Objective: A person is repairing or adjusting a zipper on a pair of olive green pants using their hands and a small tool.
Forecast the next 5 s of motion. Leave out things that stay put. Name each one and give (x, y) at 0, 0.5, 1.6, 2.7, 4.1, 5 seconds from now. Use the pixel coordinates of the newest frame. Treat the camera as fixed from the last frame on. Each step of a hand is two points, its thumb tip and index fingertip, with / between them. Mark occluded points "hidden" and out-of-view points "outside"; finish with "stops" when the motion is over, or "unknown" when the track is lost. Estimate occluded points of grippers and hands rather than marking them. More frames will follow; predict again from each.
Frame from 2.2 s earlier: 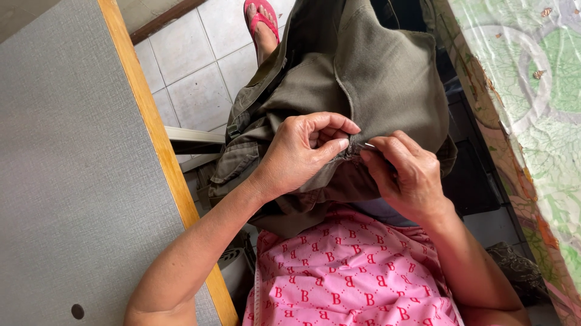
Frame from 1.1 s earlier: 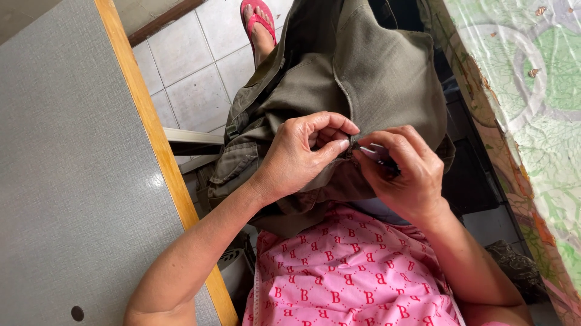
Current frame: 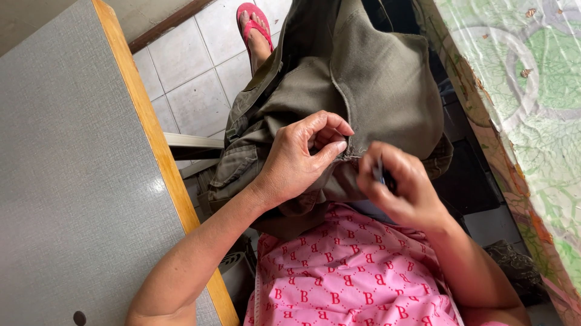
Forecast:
blue thread snips: (385, 176) (379, 156) (366, 150) (374, 165) (395, 176) (375, 177)
left hand: (345, 142)/(350, 130) (344, 145)/(349, 131) (345, 146)/(353, 133) (344, 144)/(355, 132) (344, 142)/(354, 146) (335, 144)/(344, 139)
right hand: (360, 179)/(363, 180) (355, 142)/(359, 142) (360, 153)/(365, 150) (352, 149)/(353, 146) (362, 164)/(372, 166) (362, 166)/(363, 152)

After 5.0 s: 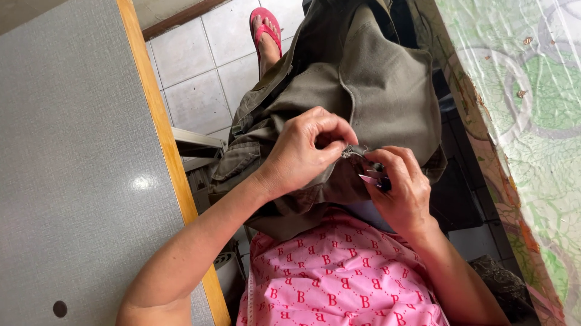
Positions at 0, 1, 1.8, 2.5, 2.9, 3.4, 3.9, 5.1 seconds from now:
blue thread snips: (378, 179) (383, 167) (392, 200) (363, 148) (380, 158) (365, 163) (396, 158) (375, 161)
left hand: (344, 144)/(354, 139) (340, 136)/(350, 138) (341, 156)/(349, 136) stops
right hand: (365, 169)/(369, 154) (356, 152)/(365, 139) (360, 224)/(365, 183) (358, 152)/(361, 151) (363, 154)/(366, 154) (354, 151)/(356, 146) (370, 153)/(389, 138) (358, 150)/(366, 148)

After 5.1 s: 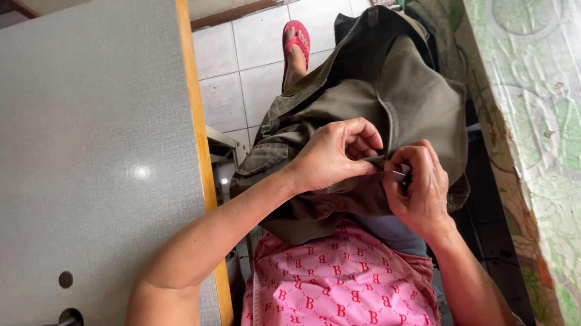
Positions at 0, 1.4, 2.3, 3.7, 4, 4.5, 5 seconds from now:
olive green pants: (365, 122) (372, 117) (376, 114) (375, 115) (377, 115) (374, 117) (372, 119)
blue thread snips: (403, 177) (396, 161) (403, 160) (402, 159) (427, 162) (453, 165) (410, 179)
left hand: (376, 170)/(382, 147) (377, 156)/(382, 139) stops
right hand: (388, 164)/(397, 163) (397, 165)/(396, 162) (395, 163)/(397, 160) (395, 161)/(397, 158) (410, 157)/(417, 160) (427, 165)/(427, 172) (390, 173)/(402, 172)

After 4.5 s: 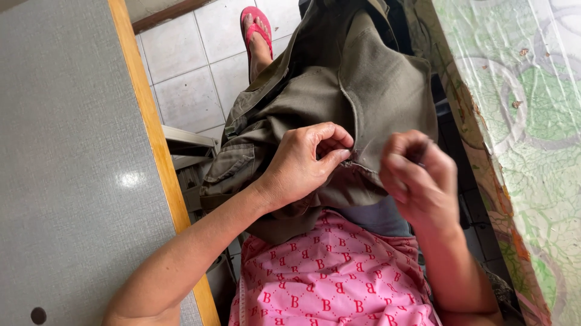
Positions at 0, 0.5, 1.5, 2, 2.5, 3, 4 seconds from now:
blue thread snips: (417, 154) (380, 169) (380, 177) (420, 172) (385, 172) (422, 174) (432, 184)
left hand: (347, 151)/(353, 145) (347, 150)/(351, 144) (342, 138)/(350, 143) (340, 134)/(339, 150) (347, 178)/(342, 175) (342, 180)/(342, 176) (359, 184)/(366, 176)
right hand: (390, 157)/(392, 163) (359, 166)/(371, 162) (359, 168)/(363, 156) (392, 156)/(401, 157) (360, 160)/(363, 153) (397, 174)/(409, 187) (408, 180)/(418, 178)

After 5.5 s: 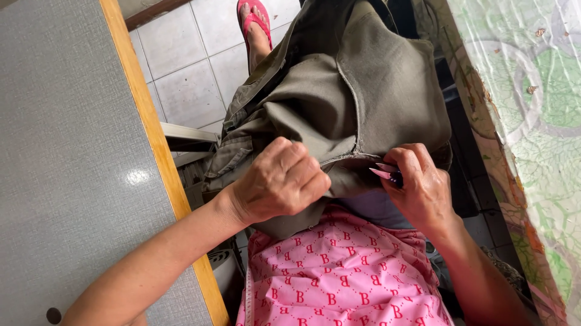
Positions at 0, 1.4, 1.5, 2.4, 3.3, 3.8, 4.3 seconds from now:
blue thread snips: (390, 175) (380, 143) (381, 141) (389, 156) (498, 180) outside outside
left hand: (326, 164)/(309, 183) (311, 134)/(304, 136) (314, 132)/(307, 133) (297, 103)/(271, 80) (302, 89)/(309, 58) (321, 59)/(301, 49) (307, 50)/(305, 47)
right hand: (380, 168)/(388, 158) (351, 139)/(358, 143) (351, 138)/(358, 142) (361, 150)/(364, 149) unknown

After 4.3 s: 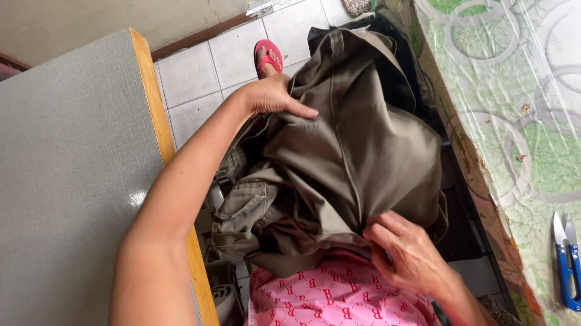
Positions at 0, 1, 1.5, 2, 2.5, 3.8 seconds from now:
olive green pants: (338, 158) (338, 168) (340, 172) (338, 173) (339, 166) (341, 177)
left hand: (315, 108)/(314, 102) (335, 101)/(333, 101) (322, 133)/(322, 119) (324, 126)/(322, 115) (326, 107)/(328, 96) (345, 149)/(348, 142)
right hand: (377, 245)/(368, 238) (368, 237)/(363, 232) (373, 243)/(368, 239) (382, 257)/(368, 251) unknown

